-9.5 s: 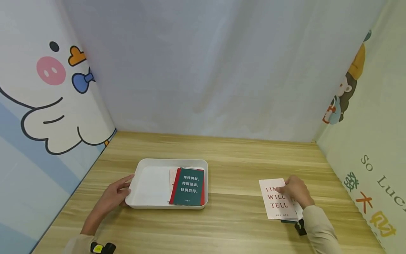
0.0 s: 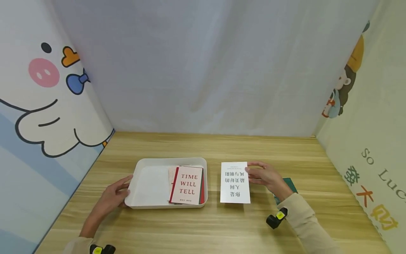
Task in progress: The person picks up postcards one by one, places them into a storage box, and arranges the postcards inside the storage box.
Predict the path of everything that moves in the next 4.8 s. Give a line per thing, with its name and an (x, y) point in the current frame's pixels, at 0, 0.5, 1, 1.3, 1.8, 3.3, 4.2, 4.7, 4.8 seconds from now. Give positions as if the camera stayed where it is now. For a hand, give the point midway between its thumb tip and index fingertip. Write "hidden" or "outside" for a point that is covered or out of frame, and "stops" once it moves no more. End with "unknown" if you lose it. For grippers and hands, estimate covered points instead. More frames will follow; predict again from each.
white postcard with dark Chinese text: (235, 182) (207, 180) (194, 182) (192, 182) (186, 185) stops
teal postcard with faded Chinese text: (287, 189) (287, 189) (287, 189) (287, 189) (287, 189) (287, 189) (289, 199) stops
right hand: (241, 164) (217, 163) (205, 165) (202, 165) (202, 163) (257, 164) (278, 182) (280, 184) (281, 184)

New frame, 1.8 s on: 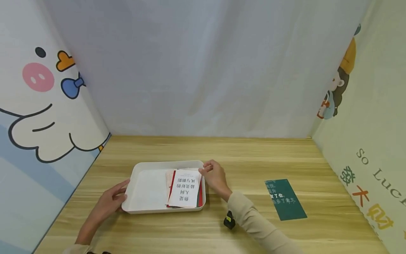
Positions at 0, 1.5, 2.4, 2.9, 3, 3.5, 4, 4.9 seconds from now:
teal postcard with faded Chinese text: (285, 199) (285, 199) (285, 201) (285, 201) (285, 201) (276, 199) (268, 196) (226, 182)
right hand: (199, 166) (254, 166) (275, 184) (277, 185) (278, 185) (277, 180) (270, 177) (235, 164)

